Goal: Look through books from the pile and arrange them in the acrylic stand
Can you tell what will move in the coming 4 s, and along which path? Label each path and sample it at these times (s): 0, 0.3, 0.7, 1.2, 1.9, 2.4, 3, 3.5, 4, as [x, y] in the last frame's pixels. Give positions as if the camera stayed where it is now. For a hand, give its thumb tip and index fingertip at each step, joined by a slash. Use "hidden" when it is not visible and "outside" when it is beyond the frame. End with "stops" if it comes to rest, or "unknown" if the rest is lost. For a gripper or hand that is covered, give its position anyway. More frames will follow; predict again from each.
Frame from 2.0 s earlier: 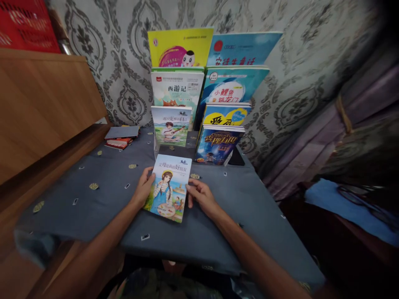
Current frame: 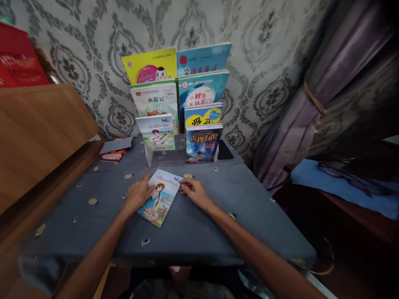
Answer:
children's book with girl in straw hat on cover: [160, 197] [159, 199] [162, 176] [160, 174] [158, 163] [157, 132] [161, 129] [161, 132] [161, 133]
left hand: [152, 184]/[150, 177] [154, 179]/[153, 181] [141, 164]/[146, 163] [142, 169]/[149, 171] [142, 164]/[146, 165] [138, 134]/[139, 138] [143, 128]/[145, 133] [146, 133]/[144, 128] [146, 135]/[147, 135]
right hand: [180, 186]/[177, 184] [179, 187]/[180, 177] [176, 177]/[173, 178] [176, 178]/[173, 179] [172, 168]/[169, 166] [171, 135]/[168, 134] [170, 132]/[168, 127] [170, 138]/[170, 128] [170, 140]/[170, 132]

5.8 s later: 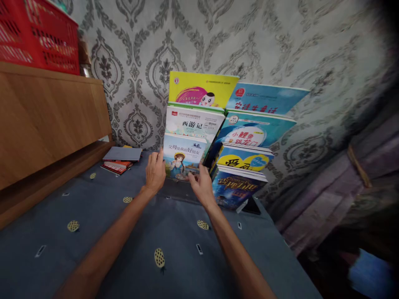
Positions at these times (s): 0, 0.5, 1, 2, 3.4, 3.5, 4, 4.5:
plain gray notebook: [123, 154] [123, 154] [123, 154] [124, 153] [119, 172] stops
red book with cartoon cover: [117, 166] [117, 166] [117, 166] [112, 164] [97, 177] [96, 178] [114, 175] [114, 175]
left hand: [163, 161]/[164, 148] [163, 161]/[164, 149] [163, 159]/[163, 149] [136, 161]/[133, 159] [126, 188]/[124, 185] [126, 189]/[124, 185] [121, 188]/[124, 189] [127, 189]/[125, 187]
right hand: [188, 172]/[193, 159] [189, 173]/[195, 159] [190, 172]/[192, 159] [181, 226]/[175, 212] [179, 225]/[171, 221] stops

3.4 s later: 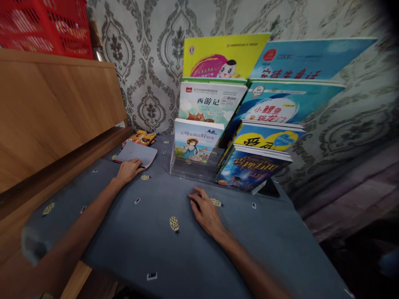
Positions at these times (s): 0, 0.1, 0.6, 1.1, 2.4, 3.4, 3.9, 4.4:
plain gray notebook: [137, 154] [136, 154] [136, 155] [135, 155] [140, 181] [173, 219] [176, 214] [176, 212]
red book with cartoon cover: [118, 158] [118, 159] [133, 156] stops
left hand: [144, 168]/[142, 166] [144, 169]/[142, 166] [140, 168]/[142, 169] [145, 169]/[143, 168] [138, 202]/[147, 201] [157, 251]/[170, 259] [148, 223]/[168, 221] [164, 192]/[167, 185]
right hand: [192, 201]/[185, 197] [192, 200]/[185, 197] [192, 201]/[186, 197] [192, 201]/[186, 197] [192, 201]/[184, 197] [193, 217]/[185, 210] [196, 222]/[189, 218] [194, 215]/[188, 209]

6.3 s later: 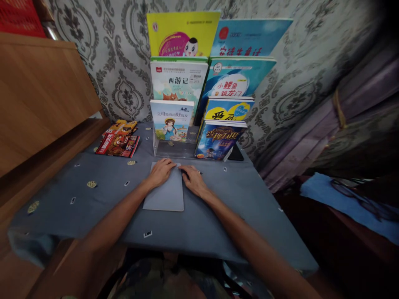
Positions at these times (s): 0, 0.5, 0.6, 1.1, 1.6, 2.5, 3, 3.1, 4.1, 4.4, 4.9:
plain gray notebook: [165, 187] [164, 186] [164, 187] [165, 185] [164, 186] [164, 186] [164, 185] [165, 186] [178, 180] [176, 160] [166, 183]
left hand: [170, 168]/[177, 166] [172, 173]/[180, 171] [173, 176]/[180, 174] [171, 194]/[183, 194] [171, 209]/[184, 212] [151, 205]/[155, 180] [185, 213]/[184, 190] [180, 208]/[182, 191] [159, 177]/[164, 174] [161, 162]/[162, 163] [162, 175]/[158, 170]
right hand: [184, 174]/[176, 168] [186, 175]/[179, 165] [186, 174]/[179, 165] [185, 175]/[178, 166] [184, 176]/[178, 167] [181, 177]/[177, 170] [182, 177]/[177, 170] [182, 178]/[177, 170] [184, 166]/[178, 172] [201, 156]/[187, 168] [179, 177]/[182, 173]

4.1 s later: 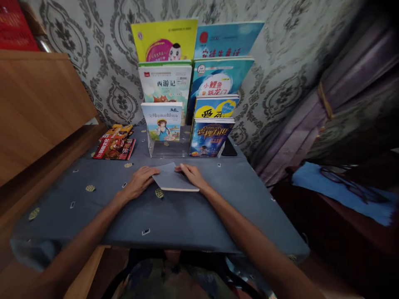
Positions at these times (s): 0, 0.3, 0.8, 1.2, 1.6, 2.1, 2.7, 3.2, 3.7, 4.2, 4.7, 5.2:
plain gray notebook: [173, 178] [170, 158] [162, 182] stops
left hand: [155, 177]/[160, 174] [154, 162]/[157, 163] [158, 175]/[154, 170] [156, 178]/[156, 177] [182, 181]/[171, 176] [174, 175]/[171, 178] [171, 175]/[169, 182] [172, 175]/[170, 183] [158, 174]/[159, 169] [159, 173]/[160, 170] [169, 179]/[180, 174] [169, 181]/[182, 177]
right hand: [178, 164]/[174, 171] [193, 154]/[181, 166] [174, 175]/[177, 171] [175, 177]/[176, 172] [180, 172]/[176, 170] [183, 171]/[176, 168] [182, 170]/[177, 167] [180, 169]/[177, 169] [180, 170]/[177, 169] [185, 169]/[182, 161] [185, 170]/[181, 161] [184, 171]/[179, 164]

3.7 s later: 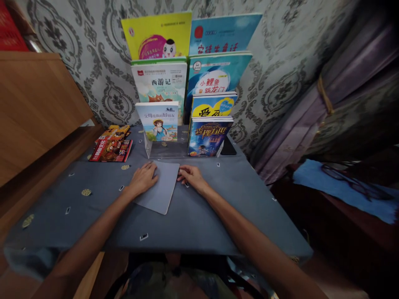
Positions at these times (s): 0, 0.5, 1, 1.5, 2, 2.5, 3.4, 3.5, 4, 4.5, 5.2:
plain gray notebook: [158, 185] [157, 185] [158, 186] [159, 186] [156, 185] [158, 186] [159, 187] [158, 187] [161, 191] [159, 178] [161, 168]
left hand: [156, 175]/[157, 170] [156, 174]/[157, 171] [167, 181]/[178, 175] [167, 183]/[180, 178] [155, 216]/[171, 215] [138, 194]/[147, 188] [151, 185]/[152, 175] [152, 181]/[152, 172] [157, 179]/[157, 177] [148, 163]/[151, 164] [148, 174]/[144, 176]
right hand: [178, 171]/[175, 170] [184, 170]/[180, 162] [184, 171]/[179, 162] [182, 172]/[177, 165] [182, 172]/[177, 167] [182, 172]/[177, 166] [173, 179]/[175, 169] [171, 182]/[173, 171] [174, 182]/[173, 168] [170, 175]/[170, 176] [175, 173]/[173, 175]

